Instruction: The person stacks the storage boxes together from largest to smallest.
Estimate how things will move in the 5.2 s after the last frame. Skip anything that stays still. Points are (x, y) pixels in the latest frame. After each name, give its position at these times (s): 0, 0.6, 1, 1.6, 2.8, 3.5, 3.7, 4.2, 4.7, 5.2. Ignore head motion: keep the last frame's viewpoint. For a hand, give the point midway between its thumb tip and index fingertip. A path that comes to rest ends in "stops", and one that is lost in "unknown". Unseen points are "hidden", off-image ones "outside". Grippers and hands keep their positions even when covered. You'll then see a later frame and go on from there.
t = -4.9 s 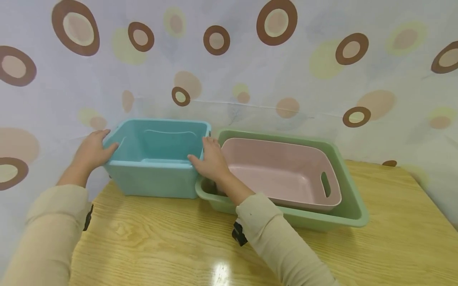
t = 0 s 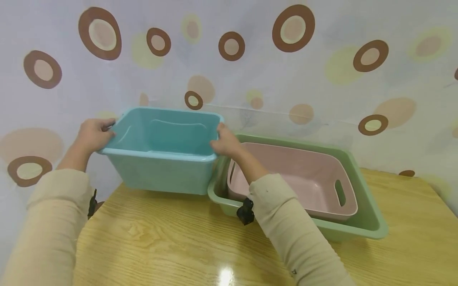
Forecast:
blue plastic storage box: (165, 150) (161, 145) (161, 140) (165, 131) (205, 125) (228, 129) (235, 130) (245, 132) (259, 136) (271, 138)
left hand: (123, 125) (117, 120) (115, 114) (117, 104) (158, 99) (180, 101) (186, 100) (196, 104) (206, 111) (213, 114)
right hand: (222, 131) (221, 125) (222, 121) (229, 113) (272, 115) (292, 116) (298, 118) (306, 115) (323, 114) (337, 116)

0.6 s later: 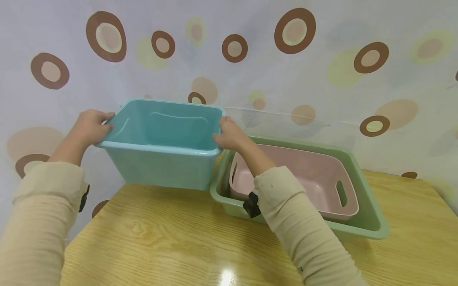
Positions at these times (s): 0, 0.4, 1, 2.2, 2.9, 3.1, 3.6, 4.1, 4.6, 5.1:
blue plastic storage box: (165, 144) (165, 139) (169, 130) (208, 124) (231, 128) (237, 129) (248, 132) (262, 135) (274, 137) (287, 141)
left hand: (123, 119) (121, 114) (123, 104) (163, 98) (184, 101) (190, 100) (199, 104) (209, 110) (217, 113) (233, 113)
right hand: (224, 125) (225, 121) (232, 113) (275, 114) (294, 115) (300, 117) (308, 114) (324, 113) (338, 116) (354, 120)

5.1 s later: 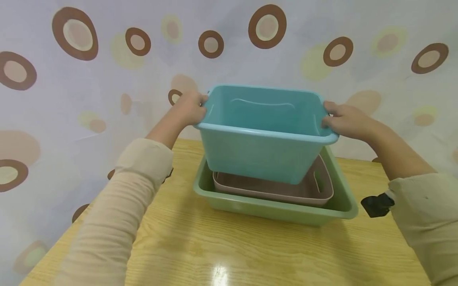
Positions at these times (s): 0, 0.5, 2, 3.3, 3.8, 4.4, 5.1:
blue plastic storage box: (264, 133) (272, 136) (278, 147) (273, 155) (273, 157) stops
left hand: (212, 108) (217, 112) (222, 124) (225, 136) (225, 133) (225, 136) (225, 138)
right hand: (324, 110) (333, 114) (334, 129) (328, 140) (327, 143) (326, 145) (325, 148)

